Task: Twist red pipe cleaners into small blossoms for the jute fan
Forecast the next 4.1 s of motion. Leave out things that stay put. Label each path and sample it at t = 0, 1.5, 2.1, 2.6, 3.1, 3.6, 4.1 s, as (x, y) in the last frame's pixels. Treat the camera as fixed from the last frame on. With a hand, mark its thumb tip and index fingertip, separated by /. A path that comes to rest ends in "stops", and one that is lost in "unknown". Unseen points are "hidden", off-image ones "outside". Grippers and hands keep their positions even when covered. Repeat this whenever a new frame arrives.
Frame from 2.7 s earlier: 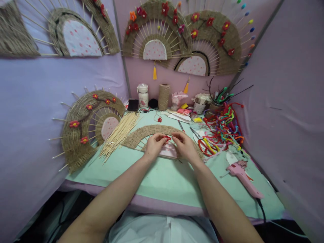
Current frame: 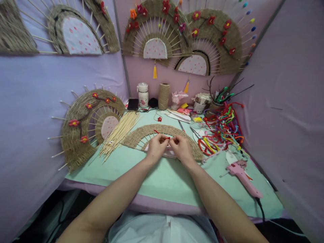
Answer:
right hand: (172, 140)/(171, 143) (174, 135)/(171, 141) (171, 138)/(170, 139) (168, 141)/(168, 145) (173, 136)/(171, 136) (176, 109)/(175, 110) (169, 112)/(170, 112)

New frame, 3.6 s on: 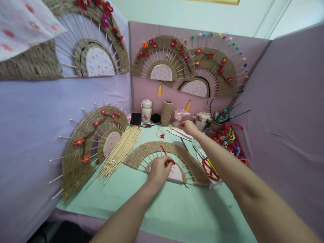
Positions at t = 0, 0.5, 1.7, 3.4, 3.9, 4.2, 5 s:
small white flower stamen: hidden hidden hidden (170, 121) (163, 148) (167, 149) (171, 154)
left hand: (171, 162)/(174, 163) (169, 163)/(174, 163) (171, 168)/(173, 169) (166, 150)/(167, 151) (166, 149)/(166, 147) (170, 152)/(169, 153) (173, 157)/(172, 158)
right hand: (180, 128)/(179, 128) (172, 128)/(173, 129) unknown

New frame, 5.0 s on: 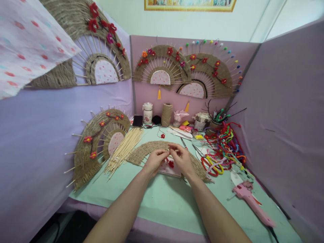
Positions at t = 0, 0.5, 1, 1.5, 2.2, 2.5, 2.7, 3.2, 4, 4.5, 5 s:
left hand: (171, 152)/(170, 155) (173, 155)/(173, 157) (170, 150)/(169, 152) (165, 148)/(166, 147) (168, 149)/(168, 150) (168, 150)/(169, 146) (168, 152)/(170, 147) (168, 152)/(171, 149) (167, 152)/(171, 153) (171, 151)/(171, 153) (169, 151)/(169, 150)
right hand: (172, 149)/(168, 145) (171, 150)/(170, 152) (171, 149)/(170, 151) (172, 147)/(169, 145) (170, 149)/(168, 150) (172, 148)/(171, 149) (172, 148)/(171, 149) (171, 149)/(170, 150) (170, 149)/(169, 149) (170, 151)/(168, 149) (172, 149)/(170, 150)

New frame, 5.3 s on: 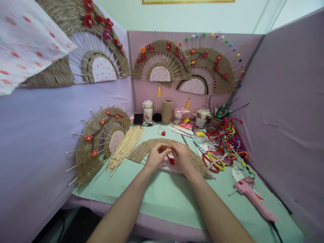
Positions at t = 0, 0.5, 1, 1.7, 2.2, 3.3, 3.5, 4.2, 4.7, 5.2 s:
red pipe cleaner blossom: (172, 161) (172, 161) (172, 161) (171, 159) (165, 147) (163, 145) (164, 145) (165, 145) stops
small white flower stamen: (170, 148) (169, 148) (167, 147) (173, 142) (171, 142) (162, 147) (163, 147) (166, 148) (167, 146) (167, 145)
left hand: (171, 149)/(170, 147) (169, 149)/(168, 148) (166, 146)/(166, 147) (173, 158)/(171, 160) (164, 145)/(165, 145) (162, 143)/(162, 144) (163, 142)/(161, 142) (166, 147)/(163, 142) (167, 148)/(164, 141) (168, 149)/(165, 142)
right hand: (170, 149)/(167, 150) (170, 149)/(168, 149) (169, 150)/(168, 148) (177, 143)/(175, 145) (174, 143)/(172, 146) (167, 149)/(164, 150) (168, 148)/(166, 149) (170, 148)/(168, 149) stops

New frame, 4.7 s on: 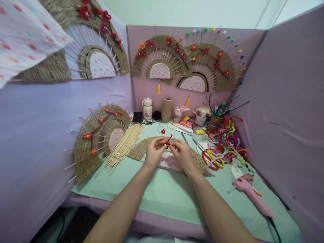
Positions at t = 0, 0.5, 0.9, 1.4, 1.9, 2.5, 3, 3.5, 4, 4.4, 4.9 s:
left hand: (167, 146)/(164, 138) (167, 147)/(165, 139) (168, 146)/(166, 140) (166, 146)/(164, 141) (169, 146)/(165, 140) (167, 148)/(163, 139) (167, 148)/(163, 140) (168, 146)/(162, 140) (165, 144)/(159, 141) (163, 142)/(157, 140) (167, 147)/(161, 140)

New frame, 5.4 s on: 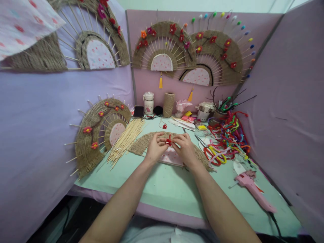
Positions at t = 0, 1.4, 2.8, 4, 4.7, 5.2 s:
right hand: (171, 142)/(168, 143) (171, 142)/(170, 143) (171, 143)/(171, 145) (172, 142)/(169, 141) (172, 141)/(170, 144) (179, 137)/(175, 138)

